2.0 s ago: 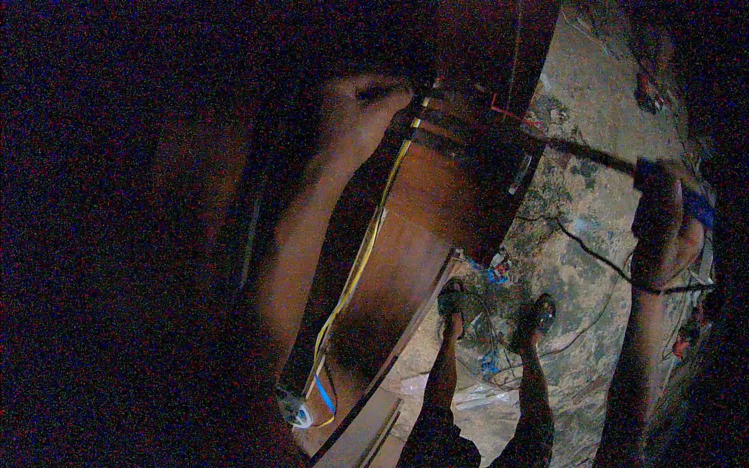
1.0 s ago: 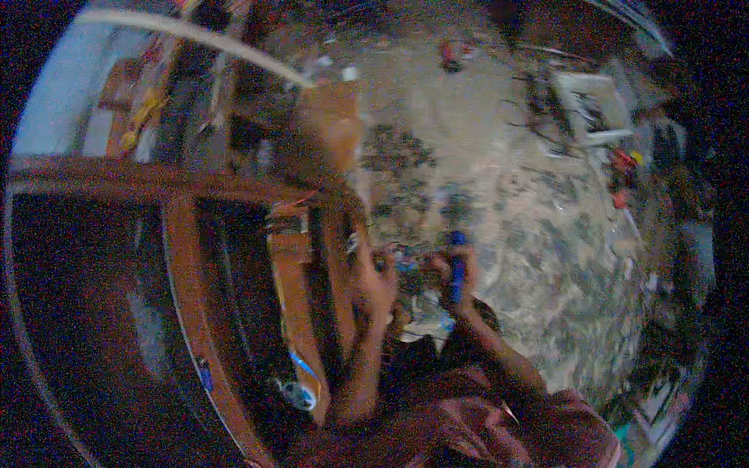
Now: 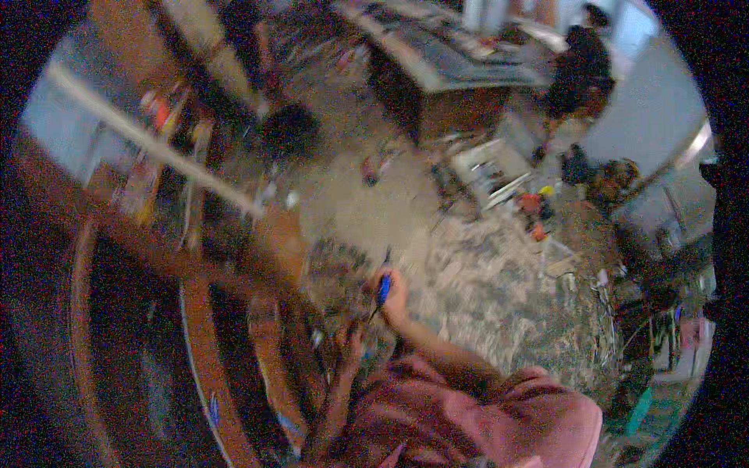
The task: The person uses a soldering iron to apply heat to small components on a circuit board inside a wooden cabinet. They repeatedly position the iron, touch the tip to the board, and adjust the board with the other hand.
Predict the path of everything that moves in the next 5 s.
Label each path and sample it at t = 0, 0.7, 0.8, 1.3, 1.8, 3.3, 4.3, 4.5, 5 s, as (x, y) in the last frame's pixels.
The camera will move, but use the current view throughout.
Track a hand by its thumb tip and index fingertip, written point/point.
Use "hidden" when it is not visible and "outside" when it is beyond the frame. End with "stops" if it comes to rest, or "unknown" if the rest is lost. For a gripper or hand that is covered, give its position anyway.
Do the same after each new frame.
blue soldering iron: (384, 281) (383, 265) (386, 261) (388, 247) (384, 266) (374, 282) (370, 274) (371, 275) (373, 266)
small solder wire spool: hidden (364, 347) (367, 350) (343, 338) hidden hidden hidden hidden hidden
left hand: (357, 324)/(359, 321) (362, 337)/(371, 326) (362, 340)/(379, 331) (362, 331)/(352, 322) (345, 324)/(339, 320) (375, 361)/(377, 358) (341, 338)/(332, 330) (362, 339)/(361, 339) (327, 338)/(327, 333)
right hand: (384, 275)/(375, 279) (369, 265)/(377, 258) (371, 260)/(378, 252) (372, 254)/(382, 245) (368, 275)/(375, 266) (365, 288)/(367, 281) (359, 285)/(363, 273) (359, 284)/(364, 272) (367, 269)/(367, 269)

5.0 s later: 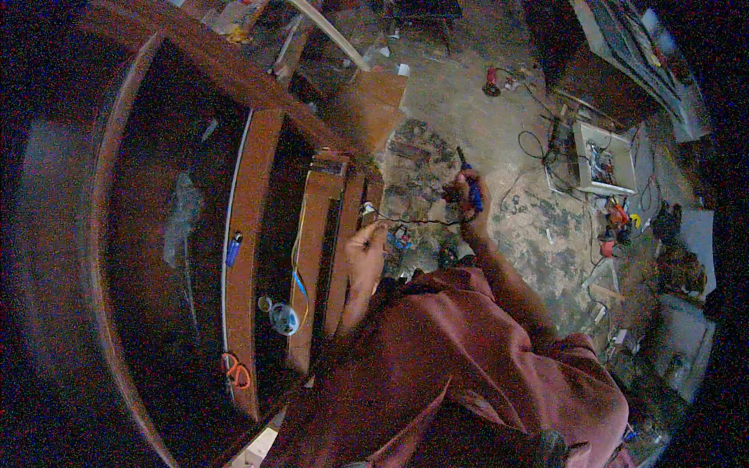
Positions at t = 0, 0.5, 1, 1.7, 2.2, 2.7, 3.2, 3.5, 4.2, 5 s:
blue soldering iron: (469, 178) (436, 209) (437, 211) (439, 210) (437, 206) (444, 205) (447, 200) (447, 198) (399, 211) (398, 215)
left hand: (385, 228)/(387, 222) (351, 215)/(355, 210) (340, 213)/(345, 209) (344, 215)/(347, 211) (350, 216)/(352, 209) (359, 217)/(357, 210) (362, 217)/(359, 210) (362, 220)/(359, 213) (376, 241)/(381, 242) (372, 225)/(374, 229)
right hand: (463, 178)/(462, 177) (432, 226)/(433, 224) (443, 232)/(436, 229) (446, 229)/(439, 226) (445, 222)/(438, 222) (451, 221)/(445, 217) (459, 211)/(454, 208) (460, 212)/(453, 208) (396, 237)/(390, 228) (391, 221)/(388, 221)

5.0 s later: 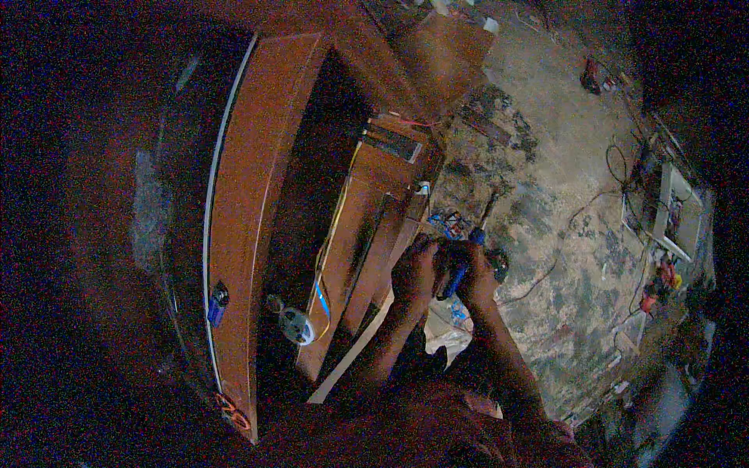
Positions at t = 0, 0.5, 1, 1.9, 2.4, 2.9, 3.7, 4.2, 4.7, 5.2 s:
blue soldering iron: (474, 240) (513, 234) (461, 209) (395, 171) (393, 173) (395, 168) (396, 166) stops
small solder wire spool: hidden hidden (339, 150) (346, 132) (347, 136) hidden hidden hidden hidden hidden
left hand: (435, 246)/(434, 248) (445, 231)/(439, 211) (338, 132)/(340, 128) (352, 114)/(343, 115) (353, 116)/(345, 119) (361, 115)/(348, 116) (364, 114)/(350, 114) (364, 115)/(347, 113) (363, 108)/(354, 111) (364, 109)/(353, 105)
right hand: (465, 249)/(457, 242) (507, 248)/(494, 233) (445, 204)/(454, 176) (393, 186)/(387, 165) (386, 187)/(377, 164) (389, 182)/(382, 152) (390, 177)/(382, 152) (390, 174)/(384, 147) (389, 171)/(386, 146) (391, 175)/(382, 152)

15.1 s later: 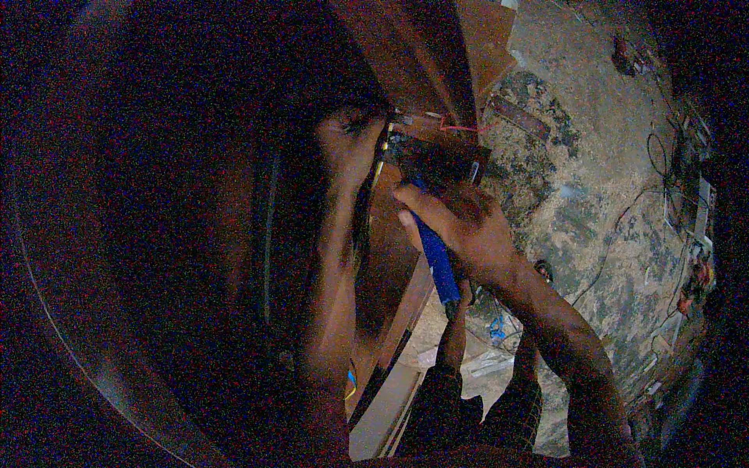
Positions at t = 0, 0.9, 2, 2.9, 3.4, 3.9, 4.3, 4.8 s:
blue soldering iron: (421, 206) (552, 294) (593, 274) (540, 257) (644, 367) hidden hidden hidden
small solder wire spool: hidden (334, 246) hidden (394, 224) hidden hidden hidden (633, 424)
left hand: (377, 118)/(367, 119) (312, 214)/(324, 209) (339, 185)/(341, 177) (380, 190)/(397, 194) (636, 361)/(649, 331) unknown
right hand: (414, 223)/(403, 192) (546, 295)/(543, 294) (605, 296)/(603, 259) (526, 279)/(528, 260) (642, 359)/(641, 352) unknown

